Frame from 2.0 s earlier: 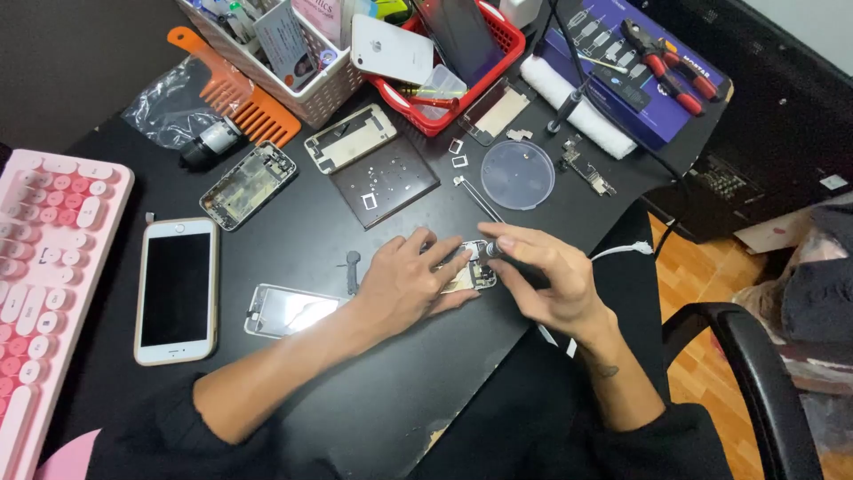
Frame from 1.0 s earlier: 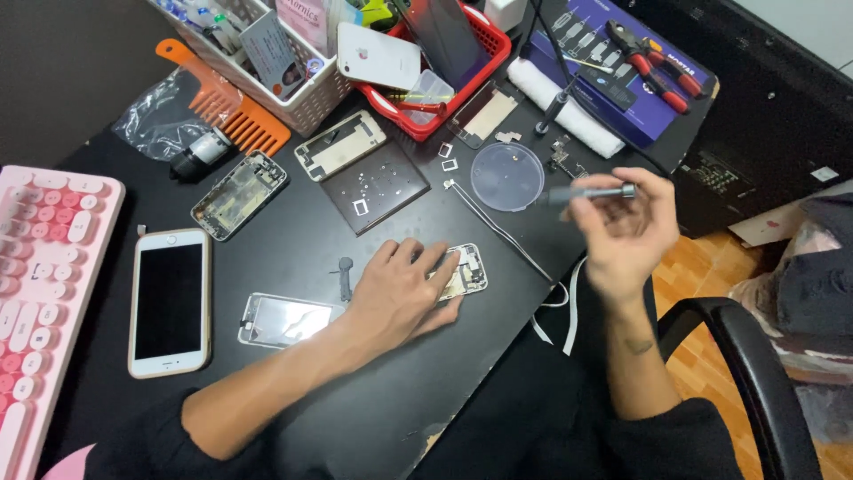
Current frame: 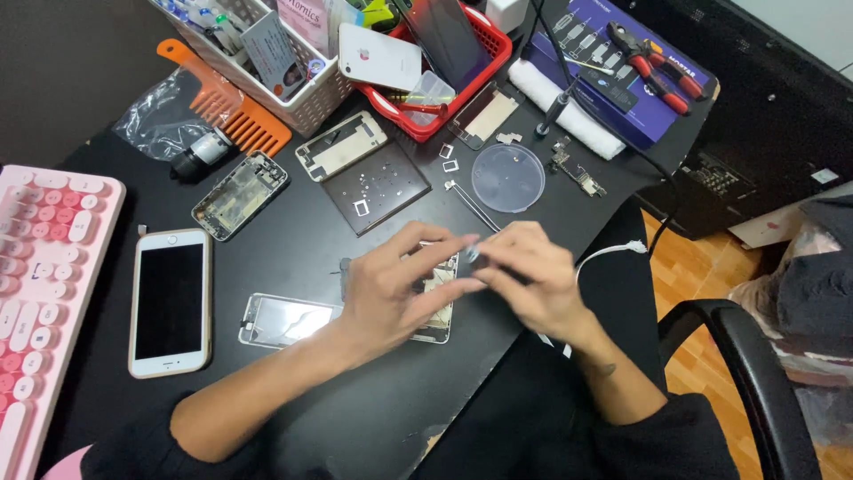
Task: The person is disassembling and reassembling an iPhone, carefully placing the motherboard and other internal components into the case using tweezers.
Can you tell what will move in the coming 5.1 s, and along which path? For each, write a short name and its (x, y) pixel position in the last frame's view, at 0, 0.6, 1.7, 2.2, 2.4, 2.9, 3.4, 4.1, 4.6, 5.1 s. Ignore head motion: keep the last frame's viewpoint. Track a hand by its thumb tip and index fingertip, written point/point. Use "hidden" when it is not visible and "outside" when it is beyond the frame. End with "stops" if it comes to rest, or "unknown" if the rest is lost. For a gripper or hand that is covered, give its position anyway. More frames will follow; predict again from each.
black and silver precision screwdriver: (471, 256) (280, 192) (295, 202) stops
metal tweezers: (488, 220) (497, 232) (536, 197) (535, 197) (534, 197) (533, 196) (536, 195) (536, 195) (512, 249) (490, 268)
left hand: (476, 288)/(472, 245) (292, 193)/(269, 186) (297, 211)/(285, 192) (299, 209)/(286, 192) (298, 209)/(283, 194) (304, 213)/(283, 184) (331, 185)/(276, 146) (402, 335)/(411, 287) (407, 282)/(406, 257) (429, 275)/(423, 269)
right hand: (477, 271)/(476, 250) (500, 245)/(520, 229) (550, 201)/(546, 202) (547, 201)/(543, 202) (547, 201)/(544, 201) (548, 200)/(543, 201) (550, 197)/(550, 195) (554, 197)/(547, 198) (529, 248)/(521, 250) (511, 263)/(501, 261)

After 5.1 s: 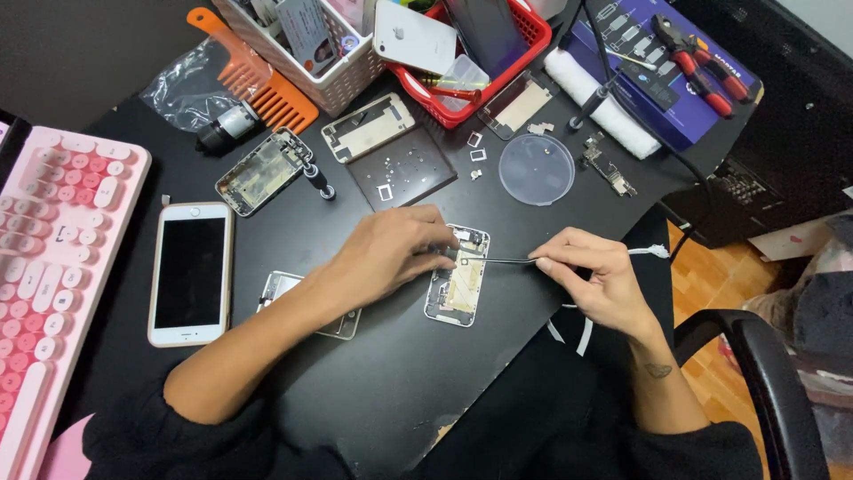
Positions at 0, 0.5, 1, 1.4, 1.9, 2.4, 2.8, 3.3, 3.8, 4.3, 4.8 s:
opened white iPhone chassis: (457, 276) (460, 276) (483, 280) stops
metal tweezers: (525, 261) (539, 266) (553, 268) (553, 265) (557, 269) (550, 270) (540, 272) stops
left hand: (453, 265)/(447, 258) (438, 320)/(450, 250) (475, 337)/(460, 302) (452, 343)/(462, 332) (464, 277)/(464, 264) (466, 275)/(465, 262) (462, 270)/(454, 251) (464, 270)/(455, 254) (465, 269)/(456, 258) stops
right hand: (537, 257)/(527, 255) (552, 265)/(552, 265) (574, 272)/(561, 262) (575, 269)/(561, 258) (572, 269)/(564, 266) (566, 268)/(560, 270) (557, 268)/(548, 268) (551, 262)/(542, 262) stops

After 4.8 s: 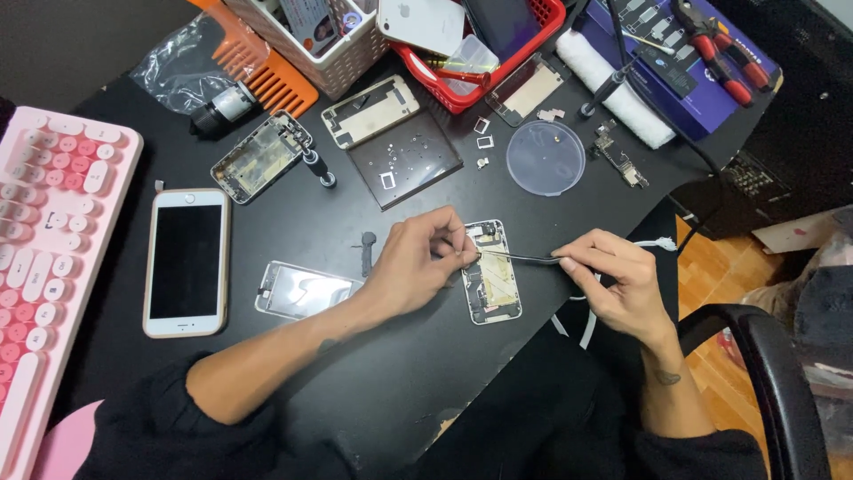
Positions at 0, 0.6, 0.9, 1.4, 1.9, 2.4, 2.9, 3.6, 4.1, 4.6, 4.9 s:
metal tweezers: (544, 260) (543, 261) (543, 261) (544, 251) (533, 223) (531, 221) (530, 222) (529, 222) (535, 213) stops
left hand: (471, 260)/(461, 256) (471, 260)/(461, 259) (474, 260)/(462, 260) (439, 249)/(439, 224) (418, 301)/(438, 288) (404, 271)/(418, 264) (447, 272)/(429, 259) (454, 268)/(432, 257) (453, 269)/(436, 258) (450, 261)/(443, 253) (454, 260)/(443, 254)
right hand: (560, 255)/(551, 254) (559, 255)/(550, 255) (558, 255)/(550, 257) (555, 244)/(547, 246) (542, 212)/(533, 216) (538, 210)/(530, 213) (538, 211)/(529, 211) (537, 212)/(529, 214) (545, 206)/(536, 206) (551, 199)/(545, 204) (551, 199)/(545, 204)

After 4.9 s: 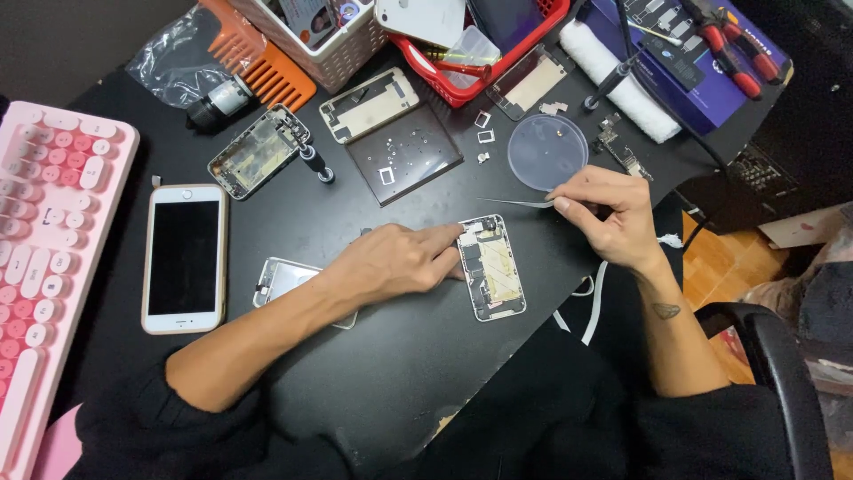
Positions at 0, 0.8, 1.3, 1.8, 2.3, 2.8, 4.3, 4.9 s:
metal tweezers: (541, 204) (554, 207) (481, 287) (474, 284) (474, 285) (475, 283) (474, 278) (471, 276)
left hand: (455, 256)/(443, 250) (459, 260)/(441, 250) (465, 268)/(437, 252) (464, 272)/(435, 255) (460, 263)/(433, 250) (453, 255)/(423, 249) (448, 252)/(431, 250) (454, 252)/(431, 246)
right hand: (553, 195)/(548, 199) (564, 206)/(553, 202) (481, 265)/(477, 248) (477, 262)/(469, 240) (475, 265)/(465, 241) (477, 265)/(468, 237) stops

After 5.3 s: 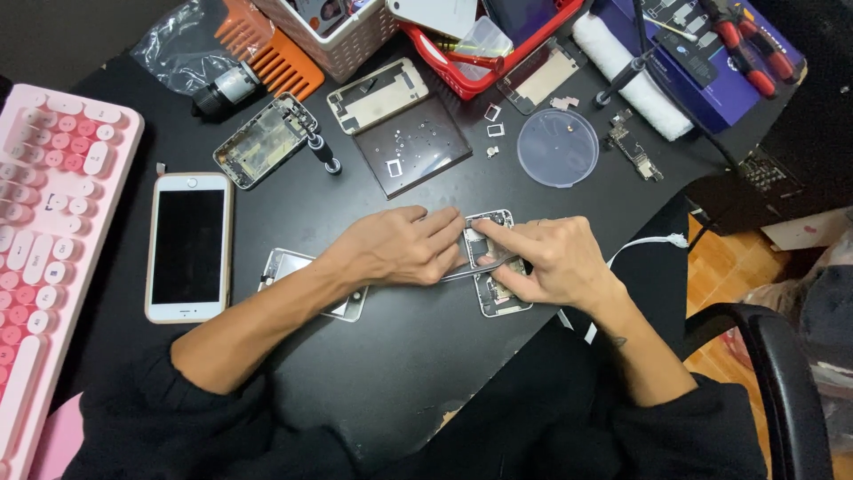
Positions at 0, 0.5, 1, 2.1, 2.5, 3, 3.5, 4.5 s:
metal tweezers: (480, 271) (485, 271) (520, 249) (508, 274) stops
left hand: (458, 249)/(441, 244) (459, 254)/(440, 245) (460, 255)/(440, 244) (482, 262)/(448, 258) (480, 250)/(435, 250) (467, 250)/(448, 252) (457, 251)/(447, 254) (468, 254)/(451, 251)
right hand: (487, 261)/(479, 227) (485, 260)/(478, 229) (495, 265)/(491, 217) (519, 292)/(518, 280) (518, 293)/(518, 279) (525, 290)/(519, 285) stops

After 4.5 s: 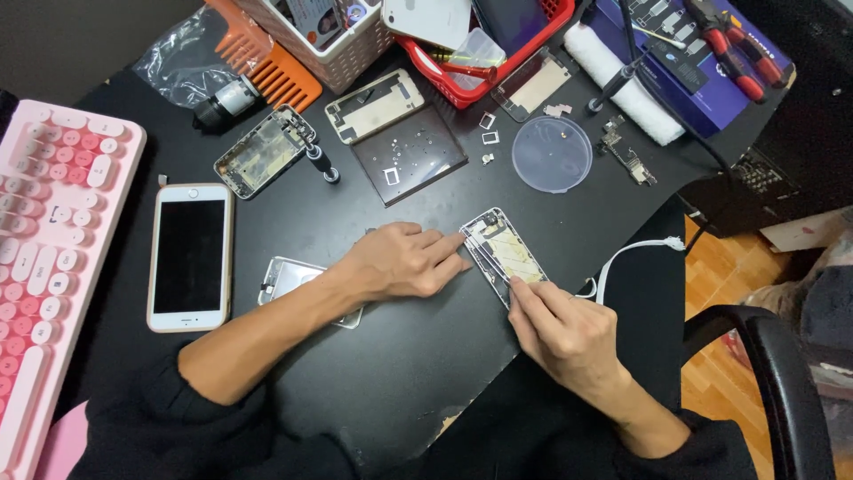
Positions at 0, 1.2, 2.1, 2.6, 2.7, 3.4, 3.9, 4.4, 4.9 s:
metal tweezers: (505, 277) (506, 277) (518, 278) (604, 209) (610, 195) (584, 170) (583, 171) (572, 202) (567, 276)
left hand: (465, 259)/(448, 257) (464, 258)/(448, 258) (464, 262)/(448, 259) (519, 336)/(474, 240) (527, 345)/(486, 246) (526, 321)/(497, 245) (512, 319)/(497, 244) (499, 325)/(491, 232) (493, 240)/(504, 248)
right hand: (521, 294)/(515, 288) (521, 295)/(514, 289) (525, 287)/(519, 283) (621, 221)/(613, 210) (626, 206)/(621, 198) (592, 174)/(592, 171) (593, 175)/(591, 172) (587, 206)/(581, 207) (604, 290)/(592, 285)

